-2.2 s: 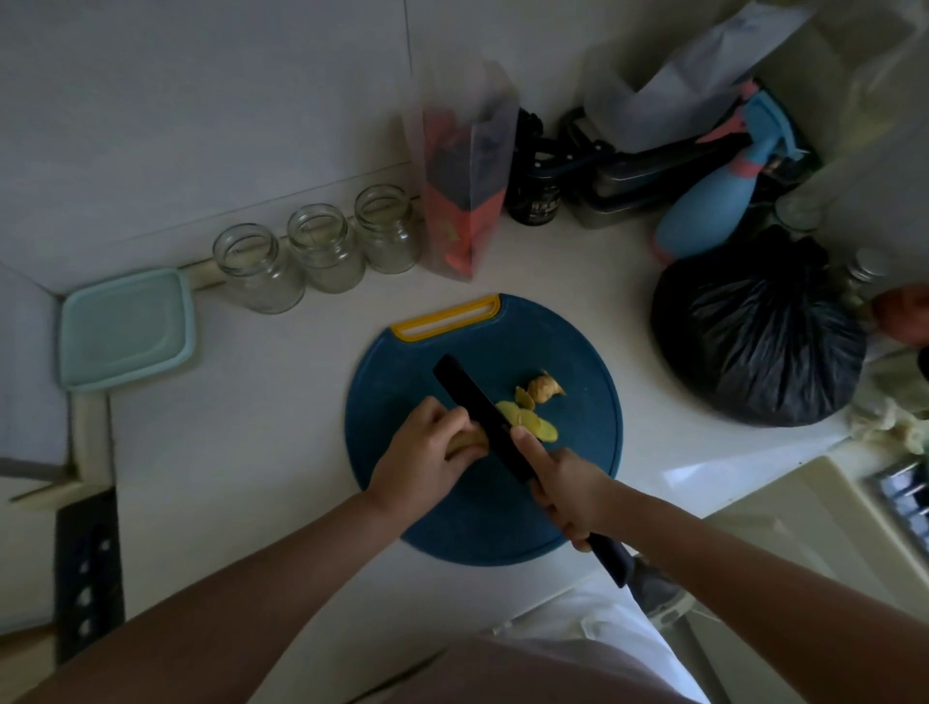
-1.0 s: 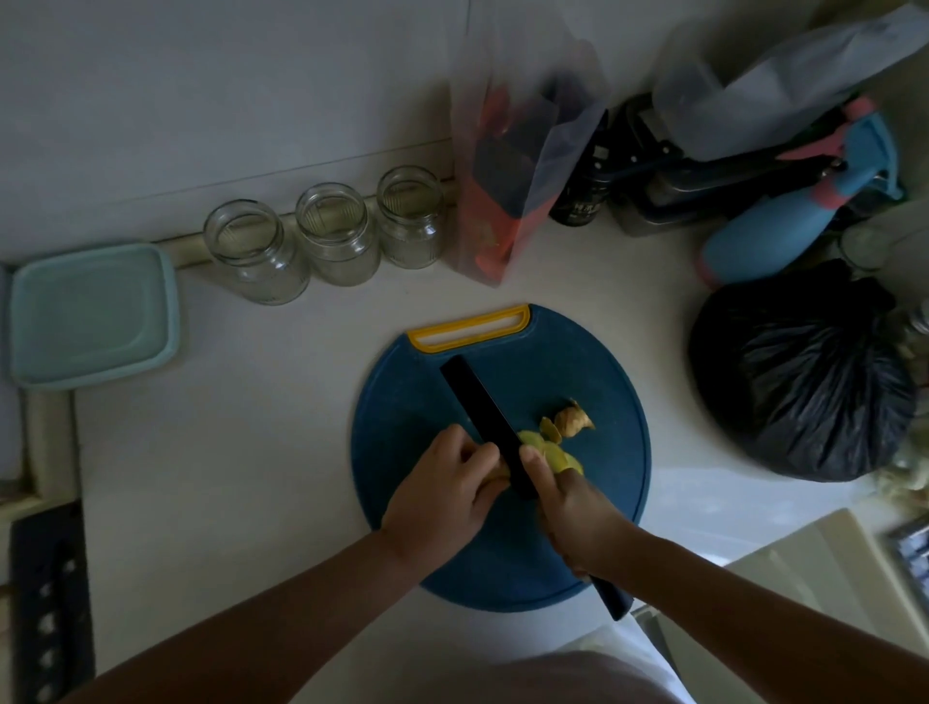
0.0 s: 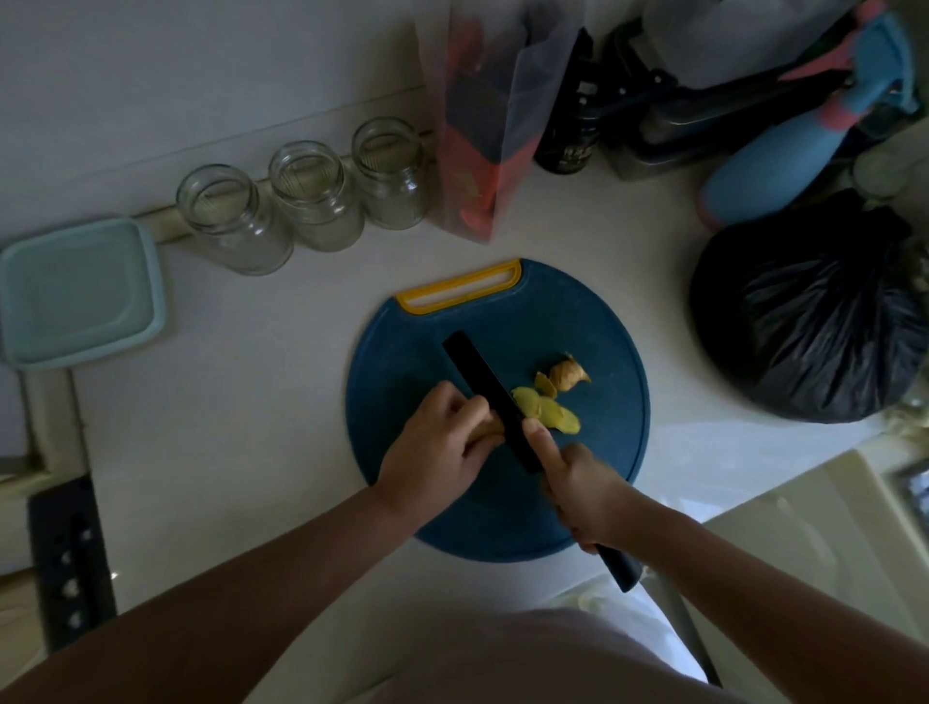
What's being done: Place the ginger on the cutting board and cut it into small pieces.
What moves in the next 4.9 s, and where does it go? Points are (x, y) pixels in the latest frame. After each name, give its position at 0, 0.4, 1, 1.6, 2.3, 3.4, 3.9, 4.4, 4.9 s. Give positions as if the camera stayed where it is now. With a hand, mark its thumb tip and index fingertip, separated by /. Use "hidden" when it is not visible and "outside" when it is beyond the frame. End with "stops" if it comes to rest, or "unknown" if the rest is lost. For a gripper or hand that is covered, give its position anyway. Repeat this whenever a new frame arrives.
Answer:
black kitchen knife: (527, 451) (503, 415) (530, 454) (522, 450) (510, 429) (534, 448) (533, 434) (539, 445) (528, 429)
left hand: (502, 436)/(482, 422) (500, 434)/(480, 424) (504, 438)/(482, 421) (500, 435)/(479, 425) (500, 430)/(480, 421) (497, 450)/(470, 406) (493, 427)/(471, 405) (493, 456)/(484, 412) (496, 450)/(485, 408)
right hand: (518, 420)/(544, 487) (501, 384)/(496, 427) (530, 426)/(541, 491) (518, 422)/(543, 488) (508, 405)/(521, 467) (533, 412)/(551, 490) (524, 395)/(535, 460) (542, 413)/(557, 468) (535, 411)/(545, 456)

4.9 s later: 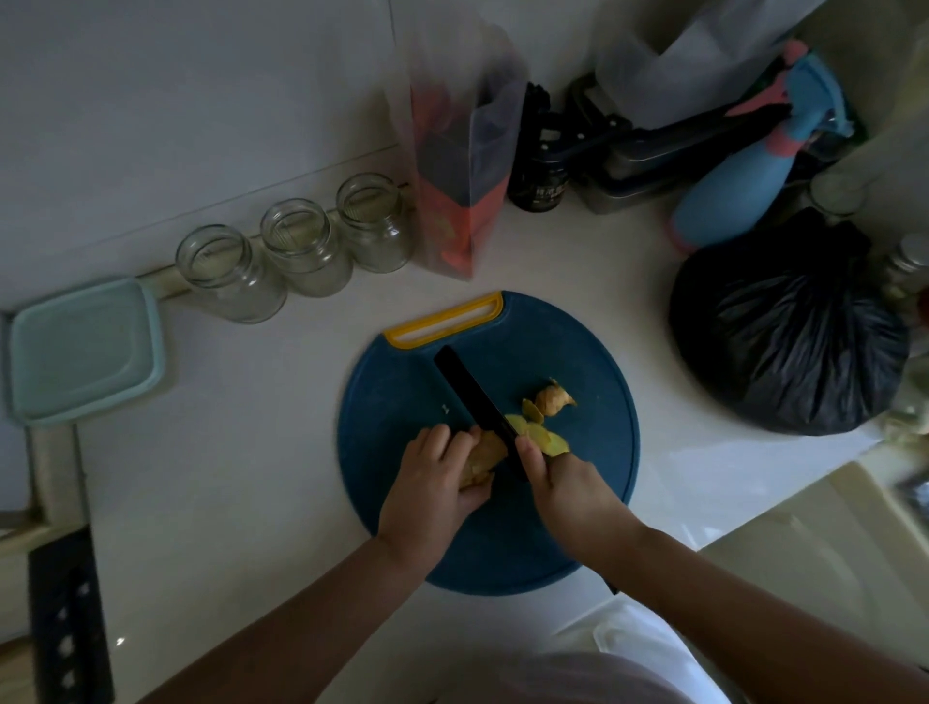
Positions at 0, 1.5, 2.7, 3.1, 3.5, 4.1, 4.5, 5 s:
black kitchen knife: (515, 456) (506, 460) (540, 466) (548, 473) (550, 465) (516, 467) (519, 480) (516, 470)
large piece of ginger root: (483, 456) (482, 460) (476, 454) (483, 457) (473, 449) (458, 450) stops
left hand: (488, 480)/(475, 438) (486, 475)/(473, 438) (491, 473)/(480, 433) (491, 479)/(489, 440) (474, 448)/(476, 427) (480, 462)/(458, 440) (472, 458)/(454, 428) (476, 456)/(462, 438)
right hand: (521, 437)/(532, 483) (507, 445)/(526, 503) (539, 430)/(567, 503) (547, 440)/(585, 515) (548, 434)/(581, 503) (520, 487)/(562, 517) (518, 505)/(555, 528) (510, 472)/(549, 529)

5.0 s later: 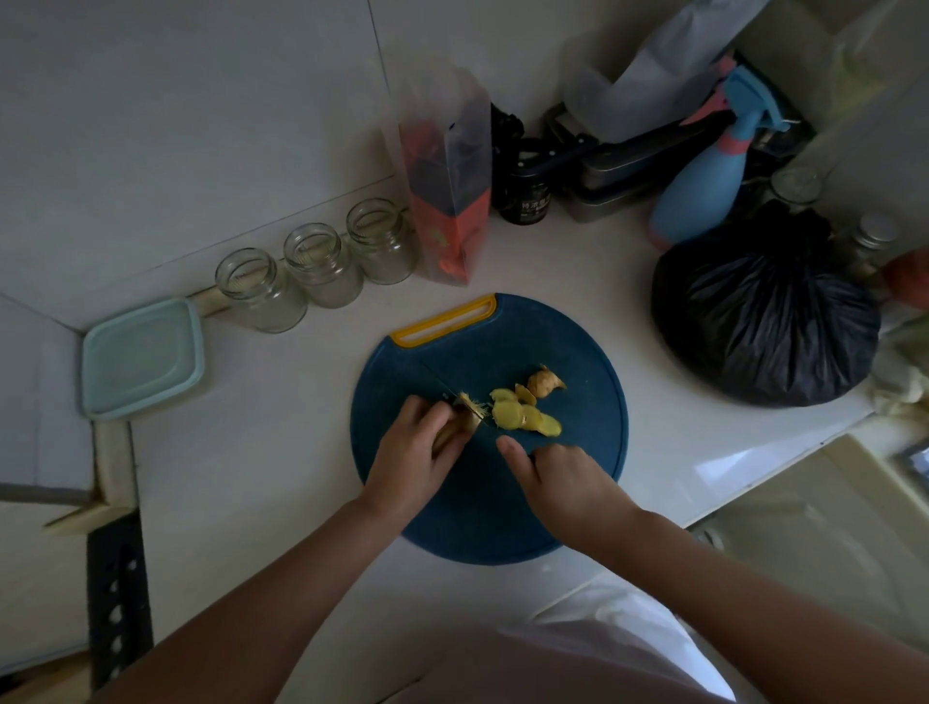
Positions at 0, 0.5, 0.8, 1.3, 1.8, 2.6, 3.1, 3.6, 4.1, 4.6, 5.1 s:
black kitchen knife: (504, 437) (496, 425) (479, 406) (459, 399) (493, 424) (460, 402) (493, 426) (482, 413) (477, 399) (483, 409) (485, 448)
large piece of ginger root: (453, 427) (452, 419) (452, 420) (442, 424) (452, 424) (448, 429) (450, 422) (457, 426) (470, 455) (435, 426) (437, 434)
left hand: (470, 431)/(459, 418) (467, 424)/(454, 412) (469, 423)/(455, 417) (464, 421)/(446, 413) (467, 424)/(457, 416) (461, 425)/(448, 422) (469, 429)/(446, 406) (470, 442)/(451, 423) (488, 483)/(467, 455) (456, 437)/(434, 417) (453, 443)/(438, 410)
right hand: (499, 440)/(535, 489) (511, 435)/(506, 413) (471, 401)/(514, 451) (467, 386)/(483, 412) (481, 437)/(501, 458) (462, 388)/(481, 411) (493, 427)/(513, 446) (473, 404)/(481, 406) (482, 380)/(499, 397) (477, 399)/(506, 451) (473, 458)/(533, 501)

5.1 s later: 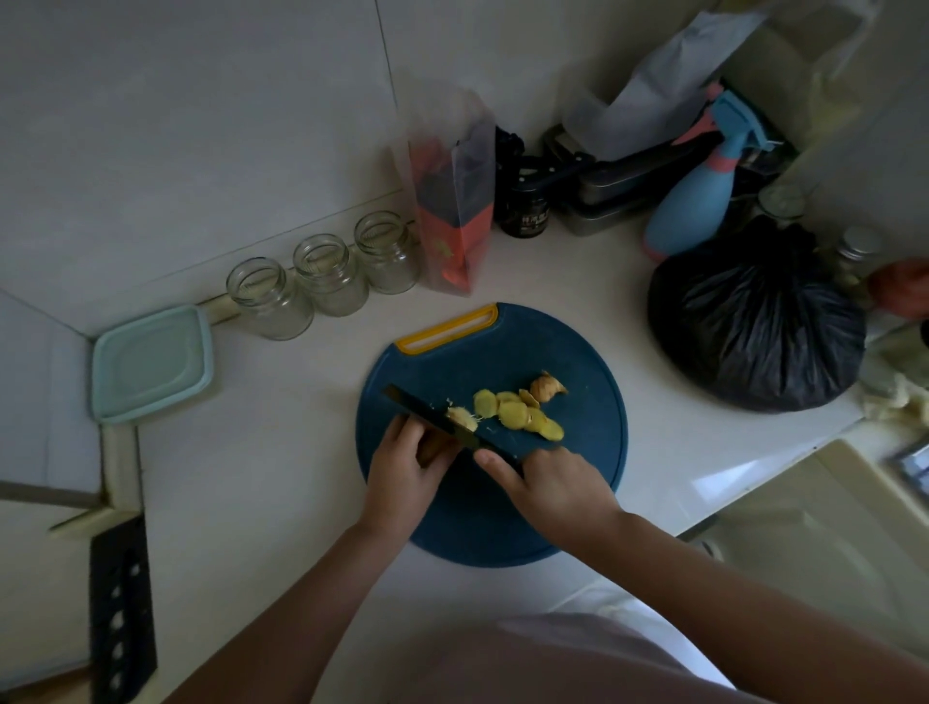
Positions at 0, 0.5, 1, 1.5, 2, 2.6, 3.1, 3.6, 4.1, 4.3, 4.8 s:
black kitchen knife: (489, 449) (490, 448) (483, 441) (470, 427) (450, 413) (490, 436) (455, 419) (444, 407) (470, 424) (476, 431) (457, 420)
left hand: (457, 445)/(442, 414) (464, 444)/(452, 423) (462, 439)/(450, 423) (460, 434)/(448, 420) (458, 432)/(440, 426) (461, 438)/(437, 431) (465, 433)/(439, 435) (457, 438)/(430, 431) (462, 434)/(437, 429) (465, 437)/(439, 432) (458, 451)/(431, 446)
right hand: (479, 458)/(536, 501) (486, 457)/(534, 508) (478, 443)/(511, 493) (476, 423)/(497, 444) (445, 413)/(477, 448) (483, 437)/(527, 491) (447, 413)/(477, 460) (425, 400)/(460, 435) (462, 429)/(480, 456) (461, 431)/(493, 473) (445, 410)/(463, 439)

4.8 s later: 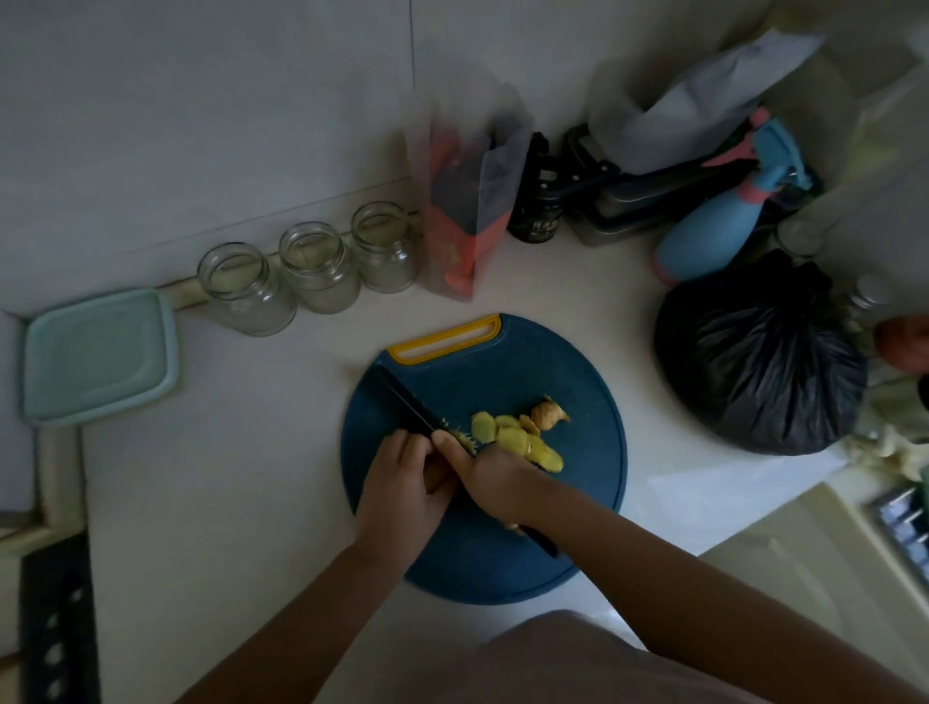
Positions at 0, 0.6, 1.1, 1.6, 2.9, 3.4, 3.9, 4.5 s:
black kitchen knife: (454, 444) (482, 462) (464, 453) (477, 446) (461, 445) (493, 468) (472, 458) (481, 450)
large piece of ginger root: (437, 467) (443, 456) (442, 459) (446, 456) (437, 464) (445, 459) (450, 469) (409, 465)
left hand: (454, 478)/(426, 473) (469, 465)/(437, 445) (461, 468)/(436, 451) (473, 466)/(443, 455) (465, 463)/(445, 452) (466, 469)/(443, 445) (461, 487)/(443, 460) (423, 481)/(408, 435)
right hand: (445, 436)/(457, 462) (467, 457)/(491, 506) (448, 449)/(473, 498) (451, 433)/(499, 495) (444, 438)/(478, 470) (482, 471)/(501, 493) (444, 447)/(499, 515) (464, 437)/(501, 488)

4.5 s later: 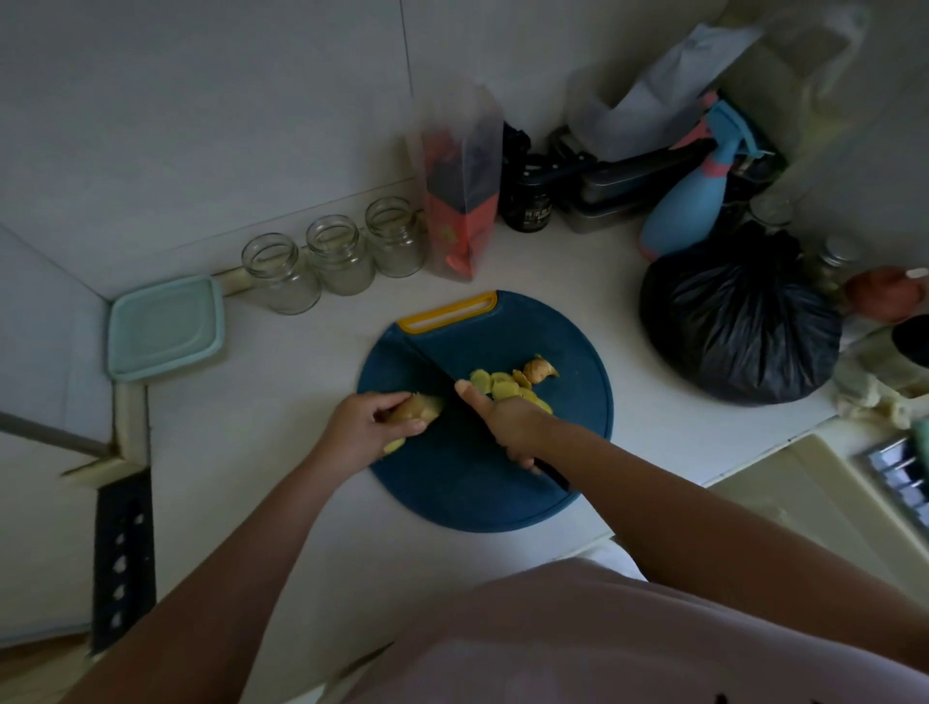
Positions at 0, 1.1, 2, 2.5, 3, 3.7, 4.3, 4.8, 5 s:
black kitchen knife: (473, 396) (501, 383) (493, 415) (482, 415) (478, 408) (477, 423) (473, 410) stops
left hand: (423, 425)/(412, 390) (437, 431)/(423, 400) (438, 432)/(424, 405) (431, 420)/(421, 400) (423, 392)/(419, 389) (438, 409)/(420, 400) (431, 399)/(404, 405) stops
right hand: (456, 380)/(494, 434) (482, 395)/(524, 430) (484, 427)/(507, 445) (476, 416)/(496, 426) (475, 412)/(487, 407) (472, 424)/(496, 436) (463, 408)/(495, 403) (466, 414)/(492, 414) (470, 411)/(495, 416)

